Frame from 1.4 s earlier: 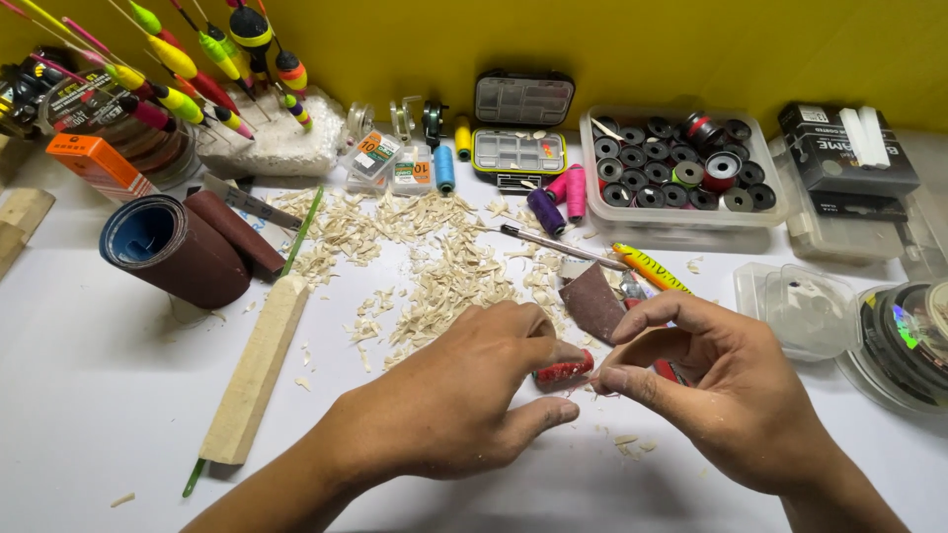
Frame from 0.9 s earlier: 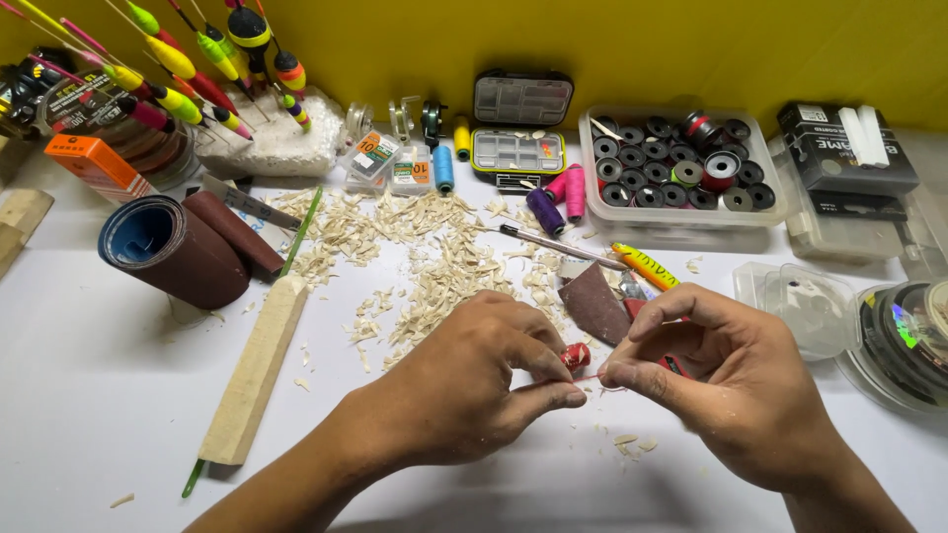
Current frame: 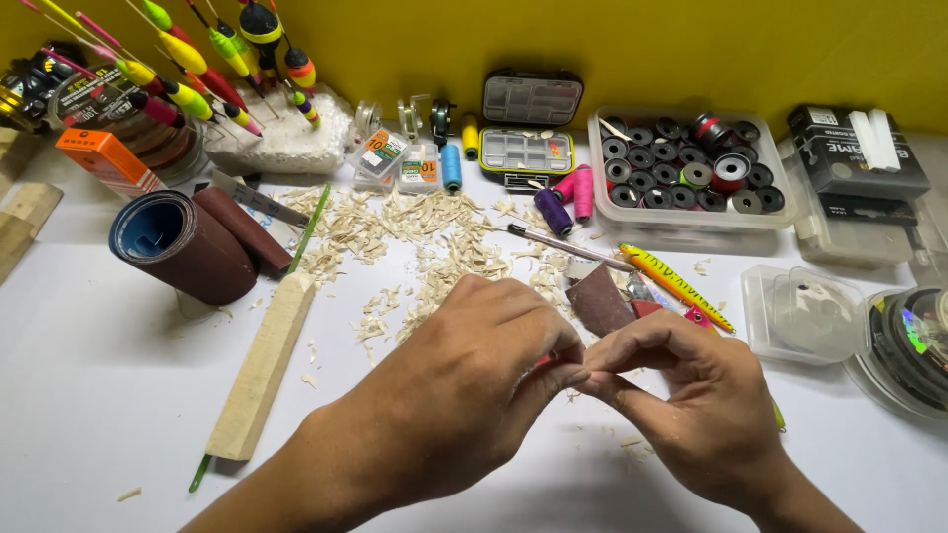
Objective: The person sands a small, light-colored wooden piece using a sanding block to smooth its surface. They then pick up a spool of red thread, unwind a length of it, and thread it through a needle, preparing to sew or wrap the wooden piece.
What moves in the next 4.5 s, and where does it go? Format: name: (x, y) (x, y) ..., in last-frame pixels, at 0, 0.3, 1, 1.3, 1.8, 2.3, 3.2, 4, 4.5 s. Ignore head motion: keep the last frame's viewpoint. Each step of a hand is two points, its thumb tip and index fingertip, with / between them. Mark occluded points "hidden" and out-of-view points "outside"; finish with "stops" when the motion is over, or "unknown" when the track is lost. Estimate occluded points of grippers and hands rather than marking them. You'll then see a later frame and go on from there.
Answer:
length of red thread: hidden hidden hidden (579, 352) hidden hidden (574, 288) (654, 282) hidden
left hand: (580, 365)/(560, 368) (582, 361)/(583, 373) (567, 358)/(622, 354) (553, 337)/(581, 336) (596, 354)/(648, 354) (607, 316)/(640, 336) (463, 262)/(496, 257) (574, 343)/(598, 304) (574, 342)/(586, 340)
right hand: (585, 384)/(606, 371) (574, 390)/(593, 370) (582, 381)/(595, 360) (571, 375)/(596, 365) (585, 391)/(608, 376) (577, 395)/(602, 389) (654, 322)/(716, 327) (708, 270)/(768, 293) (733, 266)/(779, 285)

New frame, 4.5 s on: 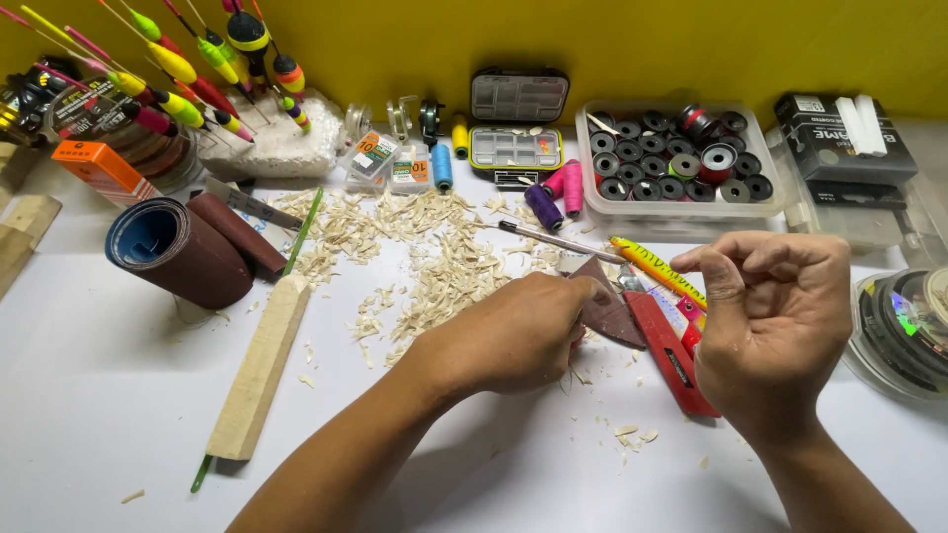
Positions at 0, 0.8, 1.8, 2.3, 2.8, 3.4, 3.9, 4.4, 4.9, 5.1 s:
length of red thread: hidden hidden hidden hidden hidden (651, 298) (639, 277) stops
left hand: (563, 334)/(576, 332) (575, 339)/(583, 347) (536, 336)/(523, 341) (583, 352)/(604, 281) (638, 339)/(659, 271) (612, 337)/(642, 283) (586, 329)/(633, 265) (583, 324)/(635, 266) (578, 326)/(635, 268) (576, 319)/(633, 262)
right hand: (714, 253)/(758, 270) (700, 261)/(752, 268) (706, 259)/(765, 261) (702, 262)/(760, 266) (704, 261)/(766, 261) (703, 253)/(765, 250) (699, 242)/(750, 239) (696, 242)/(722, 232) (677, 255)/(721, 231) (671, 260)/(717, 229)

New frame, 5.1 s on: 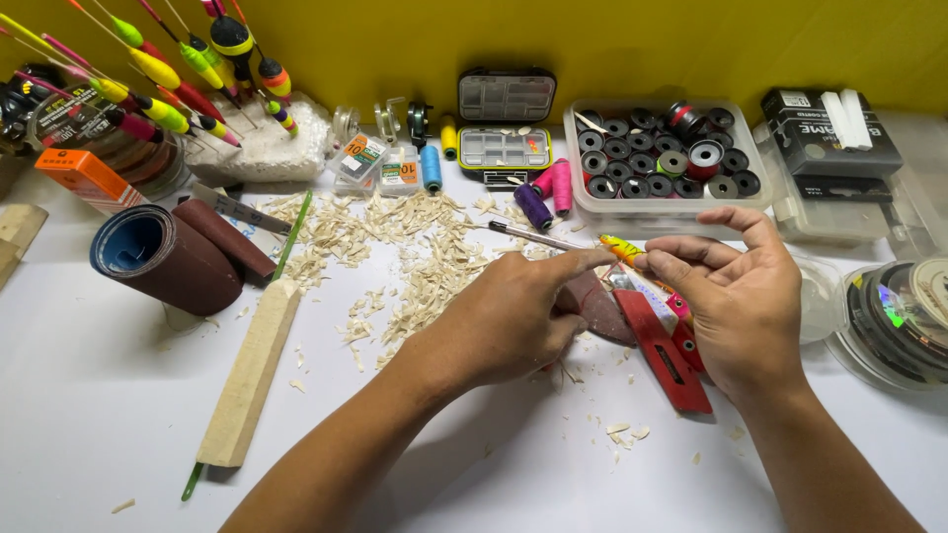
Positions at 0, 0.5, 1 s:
length of red thread: (622, 272) (611, 259) (595, 253)
left hand: (564, 317)/(618, 260) (555, 291)/(592, 217) (478, 255)/(538, 181)
right hand: (657, 257)/(701, 225) (669, 252)/(721, 211) (679, 249)/(733, 207)

